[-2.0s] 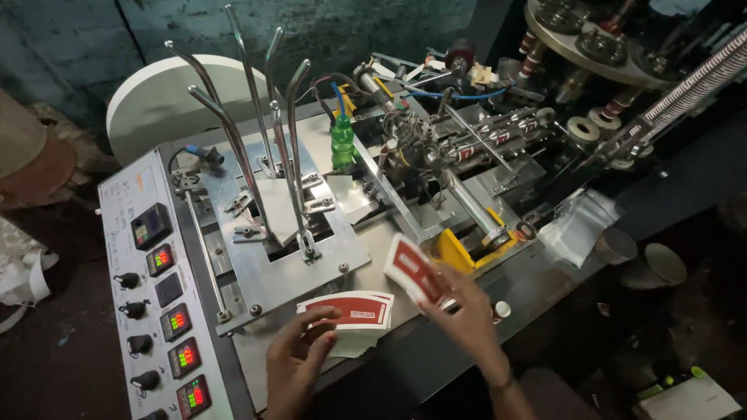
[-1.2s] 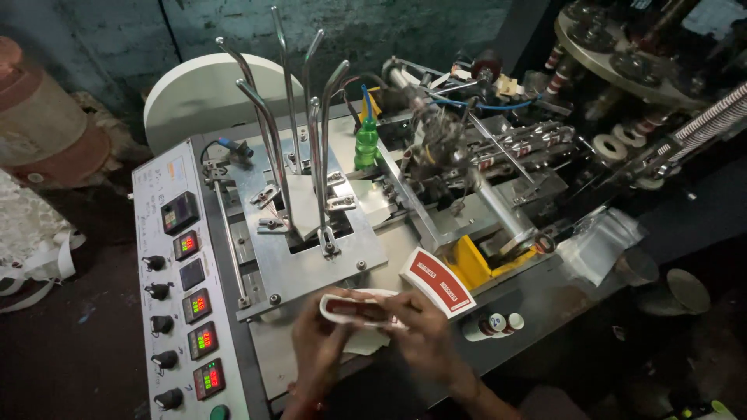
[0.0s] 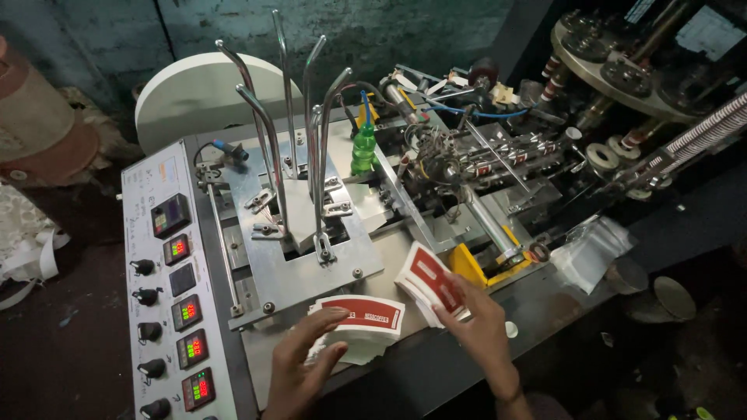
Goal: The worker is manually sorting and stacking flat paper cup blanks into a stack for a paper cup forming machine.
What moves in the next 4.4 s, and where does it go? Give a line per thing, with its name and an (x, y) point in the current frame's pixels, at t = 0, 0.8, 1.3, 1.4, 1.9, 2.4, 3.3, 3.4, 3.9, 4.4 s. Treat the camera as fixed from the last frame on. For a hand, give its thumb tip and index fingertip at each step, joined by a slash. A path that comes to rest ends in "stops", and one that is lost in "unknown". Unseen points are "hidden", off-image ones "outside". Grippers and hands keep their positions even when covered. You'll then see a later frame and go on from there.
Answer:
small bunch of red and white cup blanks: (432, 279) (363, 321) (372, 310) (368, 314) (371, 306) (371, 306) hidden hidden hidden hidden
small bunch of red and white cup blanks: hidden (445, 290) (445, 290) (445, 290) (443, 285) (367, 337) (372, 315) stops
small bunch of red and white cup blanks: hidden hidden hidden hidden hidden (447, 293) (447, 293) (447, 293) (443, 293) (378, 356)
left hand: (347, 347)/(341, 311) (365, 343)/(345, 296) (339, 336)/(304, 270) (322, 333)/(287, 276) (331, 330)/(318, 298) (363, 365)/(352, 305) (337, 344)/(307, 280) (318, 339)/(287, 287) (329, 341)/(305, 299) (364, 381)/(351, 311)
right hand: (434, 310)/(446, 281) (377, 351)/(368, 324) (387, 337)/(381, 312) (384, 340)/(377, 321) (443, 312)/(453, 297) (388, 363)/(357, 343) (388, 342)/(380, 317) (390, 340)/(383, 319) (444, 317)/(453, 302) (381, 382)/(366, 345)

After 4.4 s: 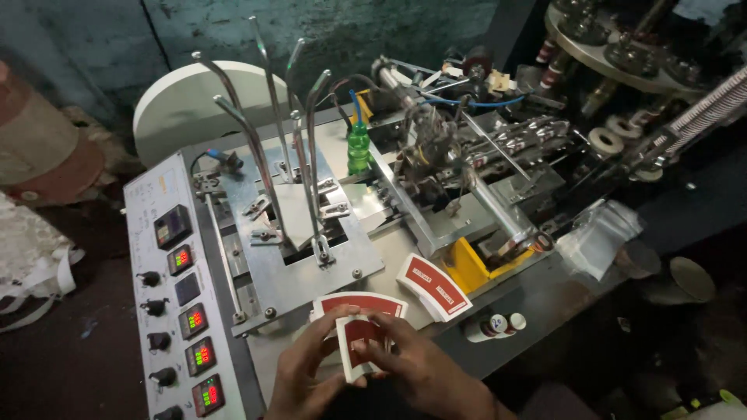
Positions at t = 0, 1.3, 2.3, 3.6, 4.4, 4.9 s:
thick stack of red and white cup blanks: (362, 313) (356, 327) (280, 339) (284, 322) (289, 311) (300, 317)
small bunch of red and white cup blanks: (362, 345) (367, 320) hidden hidden hidden hidden
left hand: (359, 372)/(342, 305) (357, 336)/(345, 298) (307, 375)/(296, 303) (333, 348)/(287, 299) (332, 339)/(281, 300) (331, 355)/(276, 310)
right hand: (376, 373)/(358, 338) (383, 322)/(369, 287) (331, 375)/(298, 308) (325, 356)/(302, 279) (333, 340)/(310, 256) (297, 347)/(280, 270)

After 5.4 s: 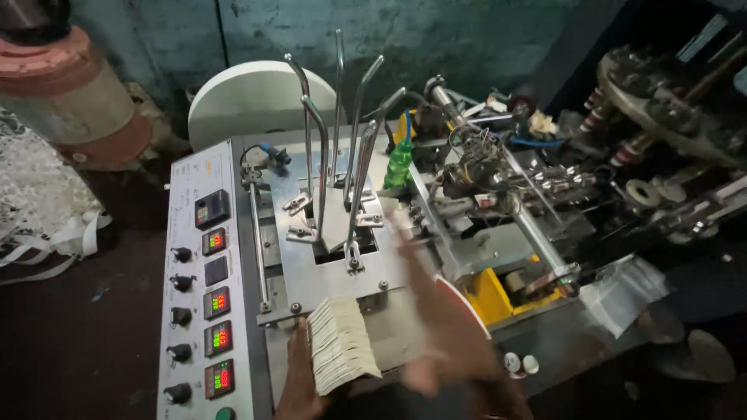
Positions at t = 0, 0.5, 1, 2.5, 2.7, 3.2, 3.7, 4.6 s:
thick stack of red and white cup blanks: (341, 344) (335, 357) (337, 354) (343, 352) (347, 353) (347, 352) (347, 355) (487, 384)
left hand: (349, 376)/(302, 320) (322, 370)/(293, 314) (313, 382)/(321, 316) (340, 358)/(333, 310) (332, 355)/(315, 311) (314, 389)/(326, 315) (319, 381)/(329, 313) outside/(504, 381)
right hand: (333, 368)/(318, 281) (329, 409)/(319, 327) (361, 382)/(350, 321) (368, 368)/(355, 311) (369, 372)/(358, 311) (368, 371)/(348, 309) (375, 361)/(365, 308) outside/(450, 411)

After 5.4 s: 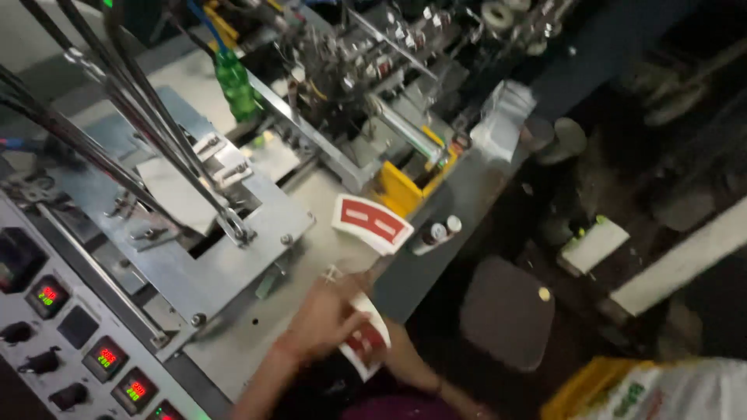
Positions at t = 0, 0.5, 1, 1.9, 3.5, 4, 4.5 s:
thick stack of red and white cup blanks: (364, 333) (357, 347) (355, 358) (385, 277) (359, 324) (331, 321) (165, 343)
left hand: (398, 339)/(378, 300) (360, 287)/(391, 267) (317, 355)/(360, 308) (447, 349)/(443, 307) (352, 376)/(340, 347) unknown
right hand: (351, 343)/(350, 317) (389, 343)/(359, 348) (412, 354)/(373, 369) (432, 327)/(420, 315) (282, 250)/(230, 276) (341, 280)/(315, 264) (334, 320)/(282, 300)

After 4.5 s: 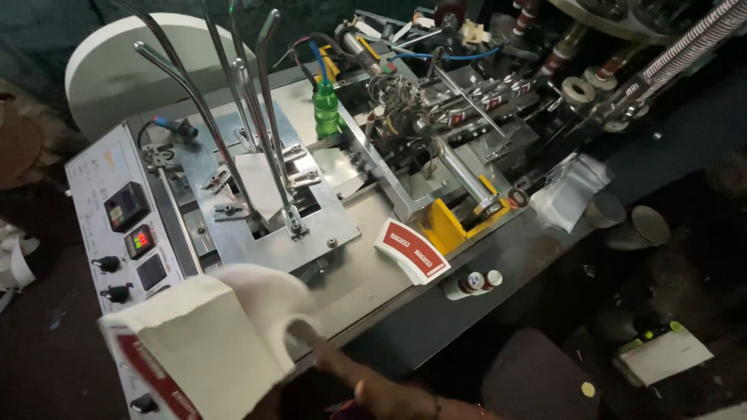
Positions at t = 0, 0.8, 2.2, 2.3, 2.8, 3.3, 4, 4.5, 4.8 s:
thick stack of red and white cup blanks: (198, 350) (257, 339) (290, 314) (291, 314) (286, 314) (261, 324) (274, 323) (287, 346) (287, 302)
small white paper scrap: hidden hidden (299, 307) (304, 300) (350, 378) hidden hidden hidden hidden
left hand: outside/(247, 394) (258, 384)/(235, 305) (302, 339)/(260, 301) (302, 340)/(260, 302) (293, 340)/(253, 302) (292, 339)/(249, 295) (250, 349)/(243, 291) (290, 361)/(236, 274) (314, 365)/(282, 320)
right hand: (369, 377)/(319, 341) (311, 355)/(269, 310) (314, 277)/(312, 256) (308, 295)/(306, 277) (416, 299)/(404, 257) (267, 363)/(242, 272) (310, 315)/(286, 287) (312, 291)/(301, 244) (328, 291)/(330, 260)

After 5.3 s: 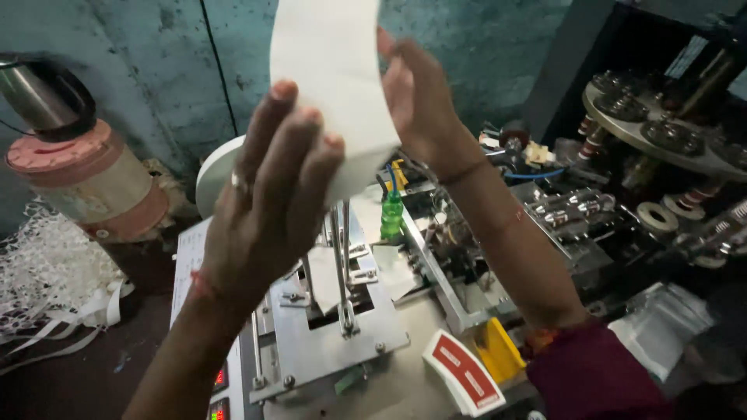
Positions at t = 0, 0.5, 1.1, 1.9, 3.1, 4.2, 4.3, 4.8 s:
thick stack of red and white cup blanks: (333, 93) (306, 228) (326, 253) stops
small bunch of red and white cup blanks: (465, 371) (465, 371) (465, 371) (461, 356) outside (330, 401) (335, 394) (360, 394)
left hand: (337, 176)/(336, 144) (315, 270)/(313, 251) (308, 333)/(313, 302) outside/(365, 417) outside/(362, 415) (331, 415)/(305, 378) (335, 397)/(318, 373) (347, 419)/(336, 375)
right hand: (377, 52)/(368, 9) (317, 172)/(301, 175) (358, 228)/(351, 209) (465, 388)/(476, 366) outside outside/(349, 419) (355, 417)/(364, 404) (378, 414)/(373, 393)

